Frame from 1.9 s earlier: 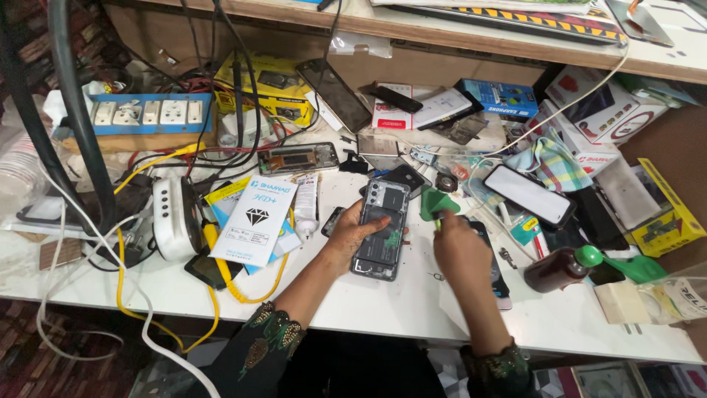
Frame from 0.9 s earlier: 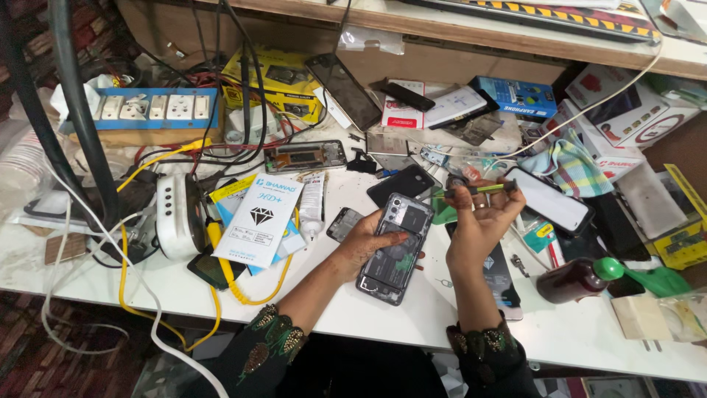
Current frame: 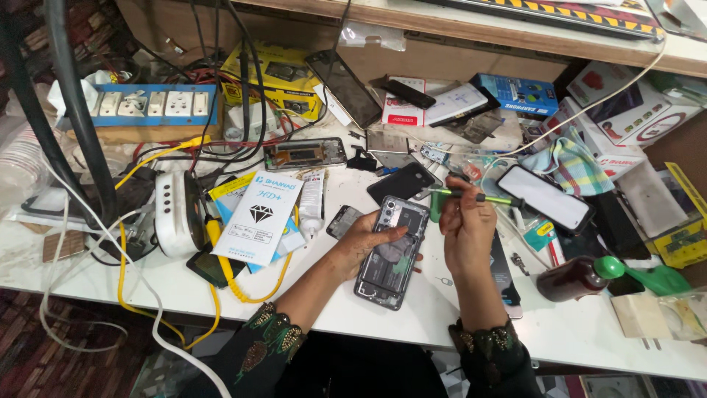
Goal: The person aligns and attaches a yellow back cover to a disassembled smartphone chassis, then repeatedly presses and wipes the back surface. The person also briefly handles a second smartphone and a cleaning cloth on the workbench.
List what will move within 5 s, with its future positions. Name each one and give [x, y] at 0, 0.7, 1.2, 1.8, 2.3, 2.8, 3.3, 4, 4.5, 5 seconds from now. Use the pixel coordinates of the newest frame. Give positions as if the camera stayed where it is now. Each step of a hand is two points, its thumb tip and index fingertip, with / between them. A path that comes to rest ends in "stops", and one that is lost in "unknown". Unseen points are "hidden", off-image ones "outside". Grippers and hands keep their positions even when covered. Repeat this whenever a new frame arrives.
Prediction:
green and black screwdriver: [475, 196] [457, 223] [450, 222] [448, 223] [446, 224] [447, 222] [447, 224] [440, 223] [442, 226] [414, 234]
left hand: [405, 229]/[411, 223] [403, 229]/[404, 213] [402, 229]/[403, 211] [403, 232]/[403, 214] [404, 232]/[405, 216] [404, 235]/[407, 215] [404, 235]/[407, 215] [406, 240]/[408, 221] stops
right hand: [475, 190]/[452, 181] [433, 213]/[433, 209] [424, 208]/[428, 209] [421, 212]/[428, 215] [418, 210]/[426, 213] [420, 211]/[425, 210] [419, 211]/[426, 213] [409, 212]/[415, 213] [419, 208]/[422, 202] [405, 221]/[408, 209]

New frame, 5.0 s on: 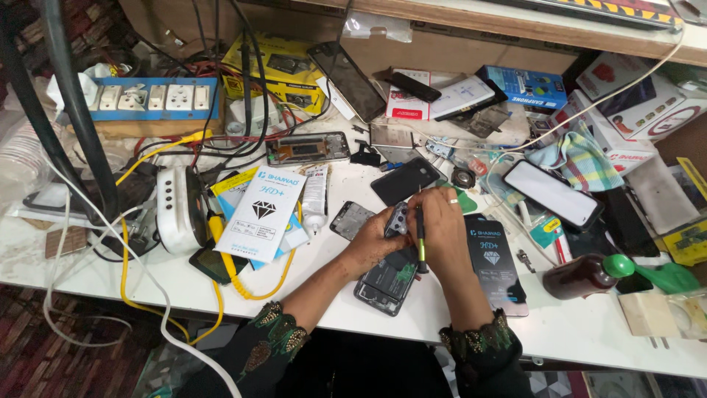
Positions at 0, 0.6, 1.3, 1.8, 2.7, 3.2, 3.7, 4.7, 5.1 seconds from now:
disassembled grey smartphone chassis: [391, 260] [390, 246] [387, 242] [389, 248] [382, 232] [358, 208] [357, 207] [364, 214] [366, 215]
green and black screwdriver: [420, 230] [445, 221] [436, 222] [441, 220] [477, 214] [478, 225] [461, 287] [447, 285] [448, 285]
left hand: [412, 240]/[415, 214] [403, 222]/[405, 208] [400, 215]/[402, 202] [406, 223]/[407, 209] [395, 205]/[397, 189] [356, 181]/[362, 174] [354, 179]/[359, 174] [367, 185]/[369, 177] [369, 187]/[371, 180]
right hand: [411, 216]/[414, 205] [449, 190]/[449, 192] [423, 192]/[443, 199] [419, 193]/[435, 196] [463, 184]/[468, 192] [457, 197]/[450, 191] [434, 252]/[421, 255] [422, 258]/[413, 259] [424, 258]/[413, 259]

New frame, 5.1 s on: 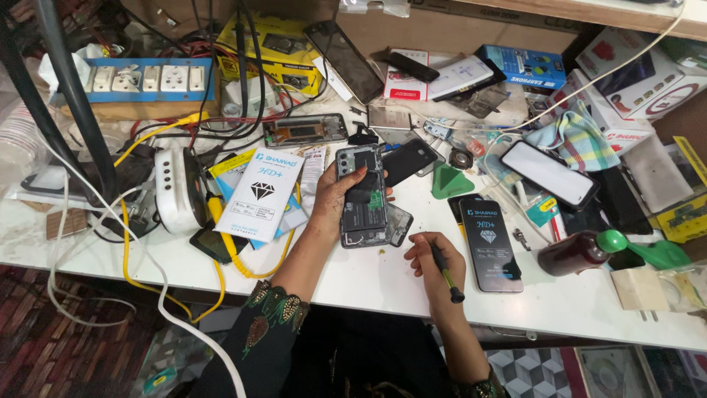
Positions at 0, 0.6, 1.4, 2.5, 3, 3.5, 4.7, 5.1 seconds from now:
disassembled grey smartphone chassis: [362, 196] [362, 199] [360, 200] [360, 207] [363, 208] [361, 208] [367, 202] [376, 203]
green and black screwdriver: [443, 265] [441, 267] [466, 259] [432, 239] stops
yellow-backed smartphone: [490, 245] [490, 245] [490, 245] [490, 245] [480, 232] [492, 232] [474, 232] [470, 234]
left hand: [365, 168]/[368, 161] [366, 168]/[369, 161] [367, 172]/[370, 164] [380, 183]/[383, 173] [380, 183]/[383, 173] [379, 182]/[382, 171] [375, 181]/[372, 169] [381, 190]/[369, 158]
right hand: [419, 239]/[409, 240] [418, 240]/[409, 242] [441, 234]/[424, 231] [442, 239]/[457, 250] [460, 248]/[495, 229] [483, 244]/[506, 231] [518, 234]/[462, 212] [513, 236]/[461, 214]

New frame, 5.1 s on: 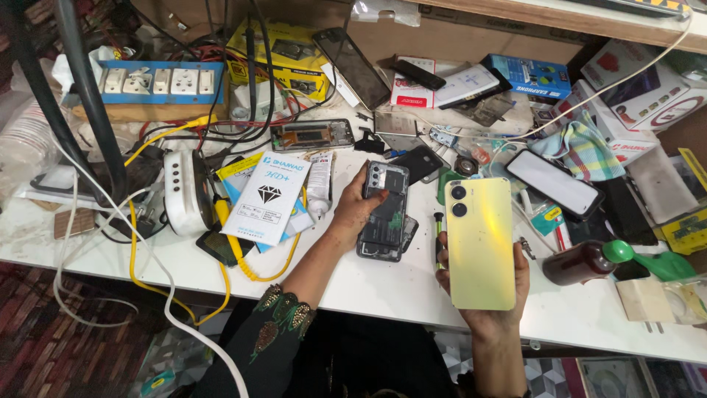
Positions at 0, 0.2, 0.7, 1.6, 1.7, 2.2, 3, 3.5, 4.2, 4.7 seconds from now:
disassembled grey smartphone chassis: [383, 211] [386, 215] [386, 219] [398, 206] stops
yellow-backed smartphone: [481, 244] [477, 246] [468, 247] [415, 212] [411, 207] [379, 193] [366, 189] stops
left hand: [386, 197]/[375, 165] [391, 197]/[376, 158] [389, 202]/[381, 167] [382, 180]/[399, 184] [380, 170]/[403, 183] [372, 178]/[400, 173] [368, 188]/[377, 162] [369, 190]/[379, 164] stops
right hand: [520, 245]/[467, 222] [515, 247]/[462, 224] [507, 248]/[453, 226] [451, 206]/[404, 201] [427, 215]/[401, 202] [391, 204]/[390, 185] [360, 244]/[360, 245] [361, 250]/[368, 238] [365, 253]/[364, 247] [373, 243]/[381, 242]

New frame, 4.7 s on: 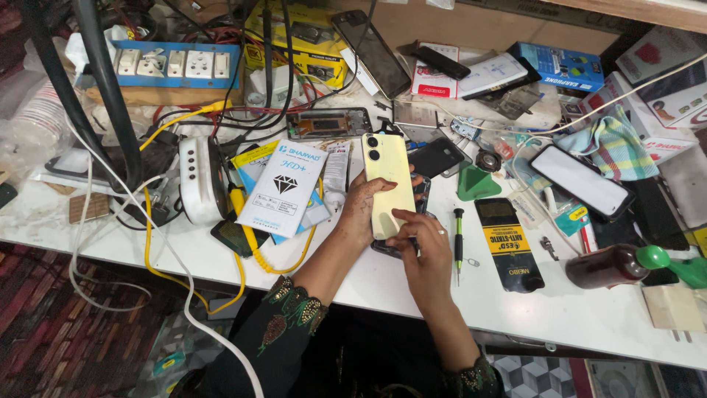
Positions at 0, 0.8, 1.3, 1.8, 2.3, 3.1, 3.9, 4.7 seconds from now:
left hand: [390, 184]/[400, 159] [393, 187]/[404, 163] [391, 187]/[402, 163] [390, 185]/[399, 158] [393, 186]/[405, 157] [405, 196]/[422, 166] stops
right hand: [391, 239]/[400, 238] [387, 244]/[378, 237] [386, 246]/[379, 238] [400, 239]/[401, 234] [435, 222]/[427, 224] [397, 228]/[439, 200] [394, 233]/[440, 208] [394, 232]/[440, 211]

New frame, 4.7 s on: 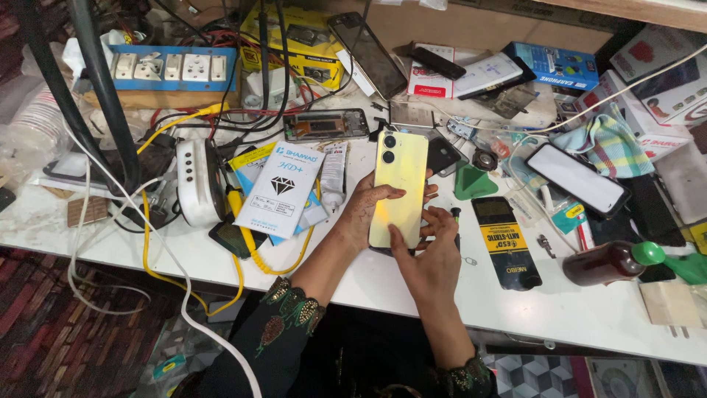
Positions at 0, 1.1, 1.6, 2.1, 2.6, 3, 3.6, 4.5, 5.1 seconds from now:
yellow-backed smartphone: [399, 190] [399, 193] [411, 200] [412, 200] [411, 200] [412, 202] [407, 202] stops
left hand: [399, 194]/[418, 164] [396, 202]/[421, 168] [406, 207]/[421, 182] [408, 210]/[421, 189] [405, 207]/[421, 188] [410, 211]/[422, 190] [401, 207]/[426, 176] [397, 204]/[420, 177] [401, 210]/[423, 190]
right hand: [391, 231]/[437, 209] [438, 211]/[434, 220] [432, 201]/[416, 196] [441, 200]/[426, 191] [434, 204]/[419, 196] [442, 209]/[430, 197] [439, 219]/[443, 215] [448, 196]/[443, 198] [448, 191]/[447, 186]

